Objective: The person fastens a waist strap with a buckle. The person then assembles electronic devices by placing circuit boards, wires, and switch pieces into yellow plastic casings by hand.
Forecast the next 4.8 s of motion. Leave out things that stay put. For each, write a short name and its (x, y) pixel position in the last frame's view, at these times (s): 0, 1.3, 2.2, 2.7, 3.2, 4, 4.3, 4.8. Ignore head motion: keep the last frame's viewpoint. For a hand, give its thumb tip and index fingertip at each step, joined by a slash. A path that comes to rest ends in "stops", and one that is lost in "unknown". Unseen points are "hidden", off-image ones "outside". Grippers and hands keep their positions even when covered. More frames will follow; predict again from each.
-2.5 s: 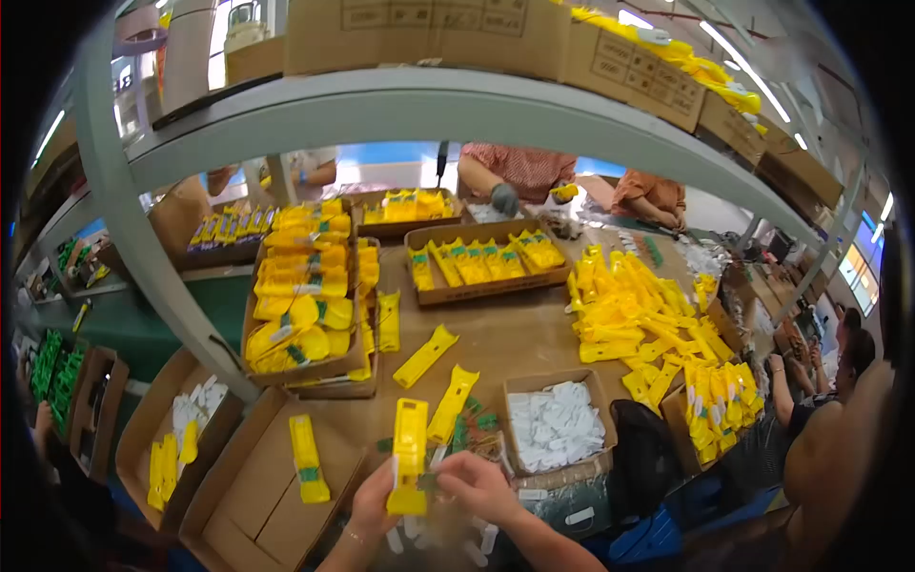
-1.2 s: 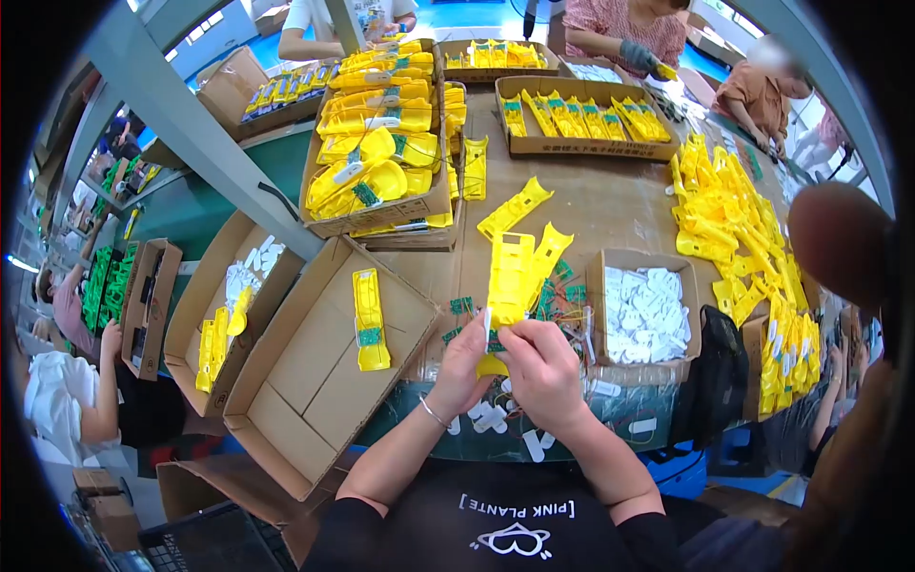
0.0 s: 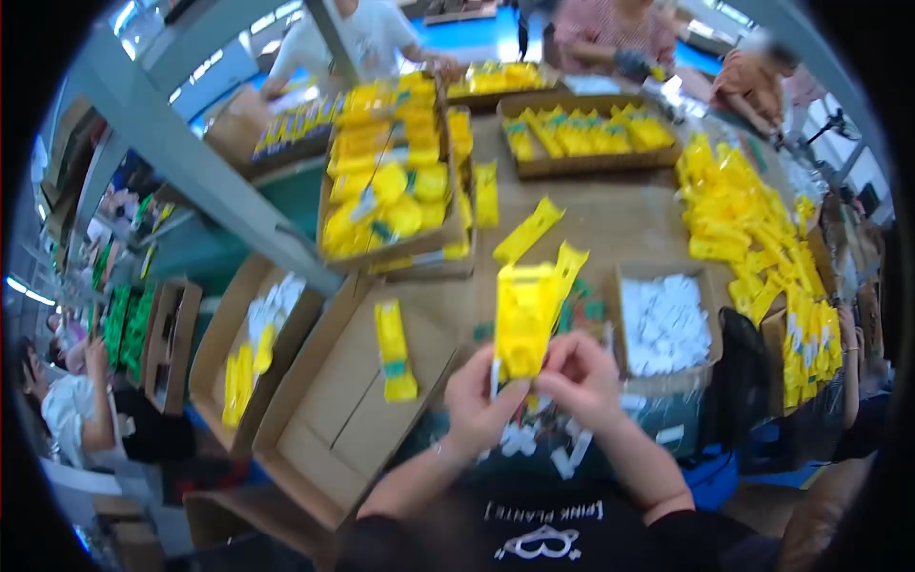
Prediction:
yellow plastic casing: (523, 326) (538, 284) (515, 293) (522, 315) (534, 344) (545, 418) (524, 397) (347, 371)
green circuit board with wires: (518, 386) (537, 338) (523, 358) (515, 368) (529, 389) (526, 454) (431, 425) (346, 390)
left hand: (523, 378)/(515, 344) (545, 331)/(530, 291) (525, 344)/(511, 319) (537, 371)/(531, 326) (538, 402)/(526, 343) (535, 467)/(549, 409) (516, 459)/(521, 387) (359, 396)/(346, 388)
right hand: (535, 380)/(553, 365) (639, 301)/(641, 288) (589, 305)/(594, 281) (547, 364)/(558, 353) (574, 345)/(573, 327) (577, 401)/(562, 357) (556, 373)/(543, 342) (659, 544)/(660, 537)

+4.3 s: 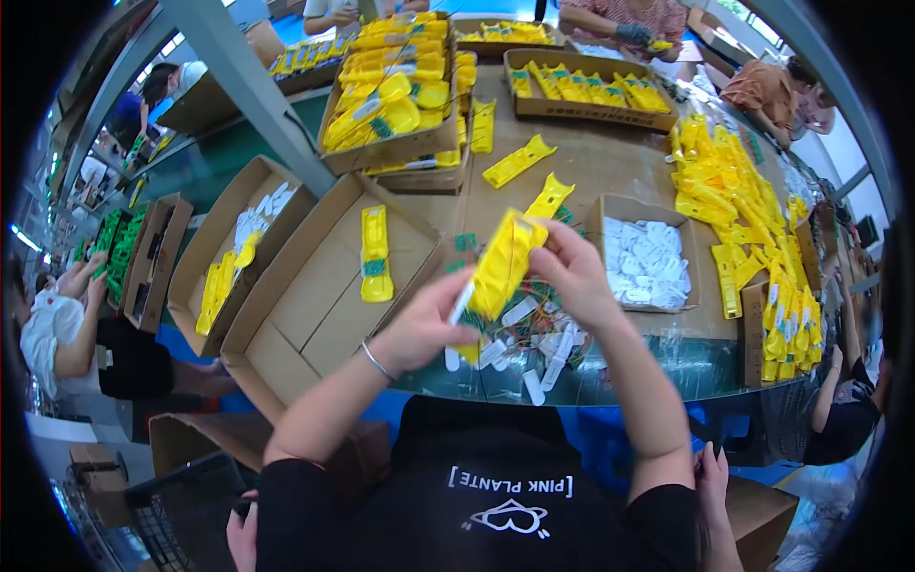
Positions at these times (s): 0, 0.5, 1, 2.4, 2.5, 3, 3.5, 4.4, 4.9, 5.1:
yellow plastic casing: (496, 277) (324, 275) (321, 283) stops
green circuit board with wires: (400, 313) (320, 293) (314, 298) stops
left hand: (484, 338)/(495, 269) (332, 299)/(321, 292) (315, 408)/(286, 416) (372, 444)/(378, 458) (361, 442)/(365, 459) (306, 446)/(290, 443) (221, 485)/(212, 481) (471, 453)/(464, 435) (482, 465)/(476, 427) (398, 475)/(388, 472)
right hand: (530, 253)/(520, 227) (630, 490)/(631, 484) (626, 401)/(638, 389) (611, 435)/(609, 434) (627, 436)/(628, 437) (624, 419)/(622, 418) (583, 431)/(582, 429) (517, 438)/(507, 428) (489, 441)/(490, 441) (485, 433)/(483, 434)

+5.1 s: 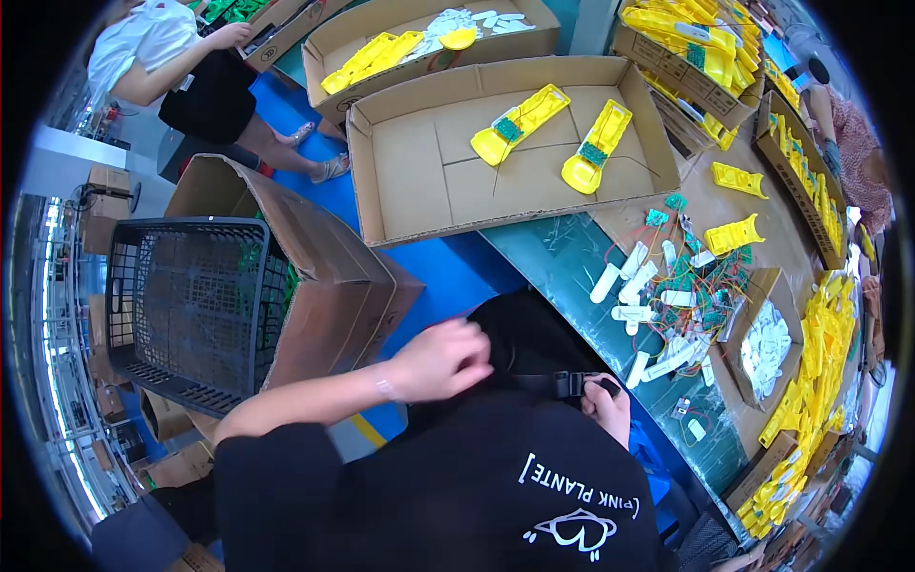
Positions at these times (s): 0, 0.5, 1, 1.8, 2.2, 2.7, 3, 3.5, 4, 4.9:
left hand: (485, 373)/(475, 364) (357, 431)/(340, 431) (372, 473)/(375, 463) (330, 456)/(323, 452) (415, 423)/(420, 402) (427, 410)/(427, 394) (428, 420)/(428, 395) (420, 396)/(417, 393) (397, 379)/(396, 376) (412, 363)/(414, 351)
right hand: (588, 384)/(583, 383) (588, 376)/(584, 377) (589, 383)/(588, 382) (589, 384)/(589, 384) (591, 382)/(590, 382) (589, 379)/(584, 379) (587, 376)/(583, 377) (585, 376)/(575, 376) (588, 369)/(574, 377) (604, 372)/(593, 391)

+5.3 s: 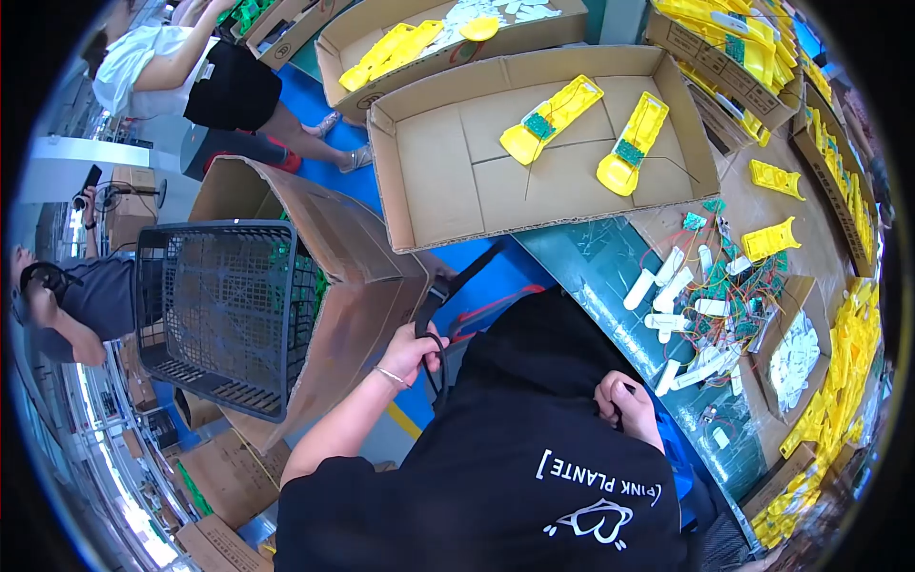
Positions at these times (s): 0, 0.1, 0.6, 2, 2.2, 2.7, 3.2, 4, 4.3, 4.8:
left hand: (450, 342)/(435, 340) (471, 338)/(454, 338) (535, 374)/(537, 362) (499, 391)/(538, 374) (507, 336)/(526, 320) (351, 408)/(356, 399) (538, 385)/(555, 372) (583, 385)/(604, 355) (589, 377)/(603, 352) (611, 384)/(615, 370)
right hand: (617, 384)/(608, 401) (613, 391)/(606, 404) (556, 397)/(547, 353) (547, 398)/(540, 392) (547, 392)/(538, 389) (561, 391)/(546, 393) (558, 384)/(550, 382) (604, 420)/(620, 374) (594, 421)/(597, 412) (606, 416)/(631, 400)

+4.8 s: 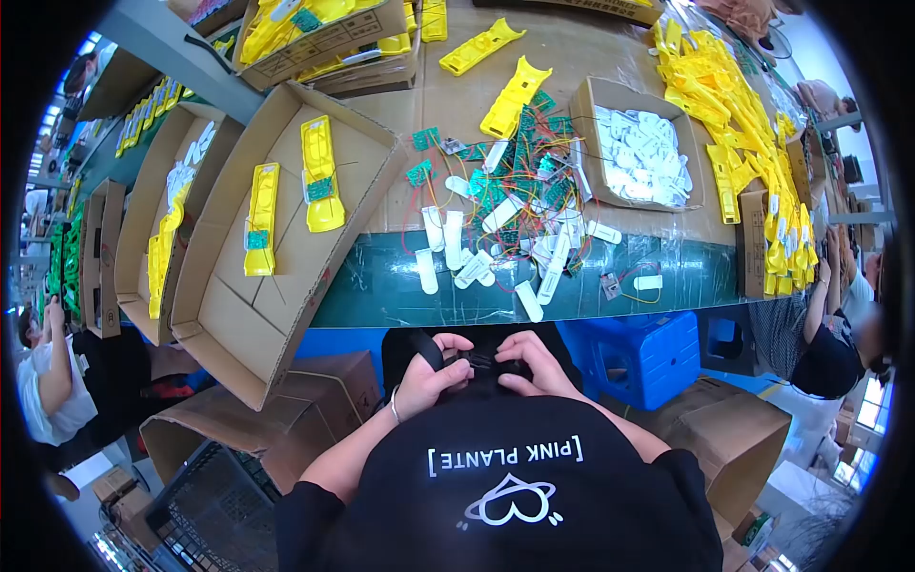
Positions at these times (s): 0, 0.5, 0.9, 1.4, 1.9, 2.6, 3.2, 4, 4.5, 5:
left hand: (465, 364)/(468, 346) (481, 367)/(477, 351) (496, 386)/(496, 362) (492, 372)/(487, 349) (485, 382)/(485, 353) (470, 377)/(468, 347) (494, 390)/(491, 336) (395, 444)/(393, 431) (400, 451)/(398, 444) (413, 456)/(412, 453)
right hand: (501, 382)/(503, 355) (480, 358)/(477, 335) (489, 385)/(486, 326) (497, 374)/(501, 359) (500, 392)/(503, 366) (509, 389)/(508, 362) (505, 393)/(502, 365) (558, 389)/(554, 360) (573, 404)/(569, 389) (556, 363)/(552, 349)

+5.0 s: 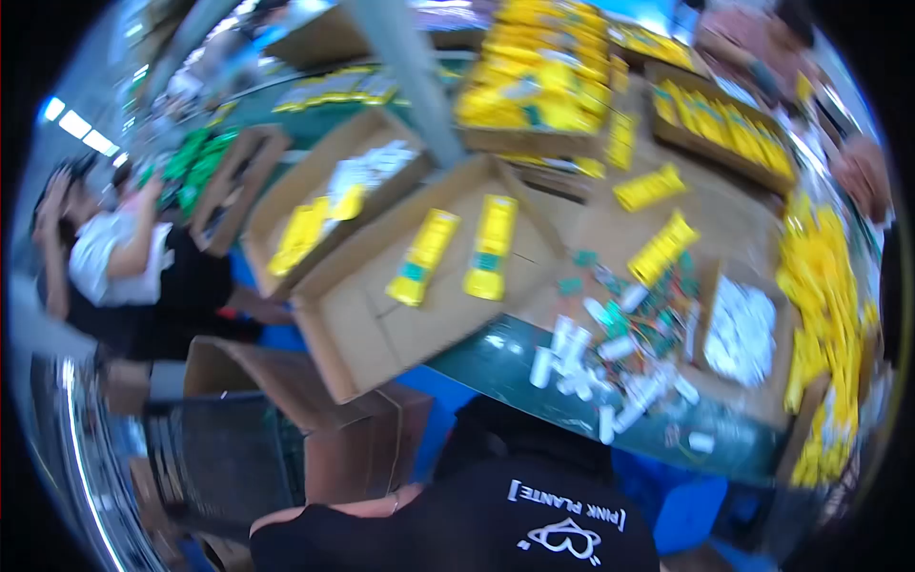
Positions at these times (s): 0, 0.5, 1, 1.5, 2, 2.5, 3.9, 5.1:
left hand: (436, 502)/(436, 499) (439, 492)/(436, 491) (386, 481)/(388, 478) unknown
right hand: (599, 480)/(602, 468) (619, 431)/(618, 420) outside unknown

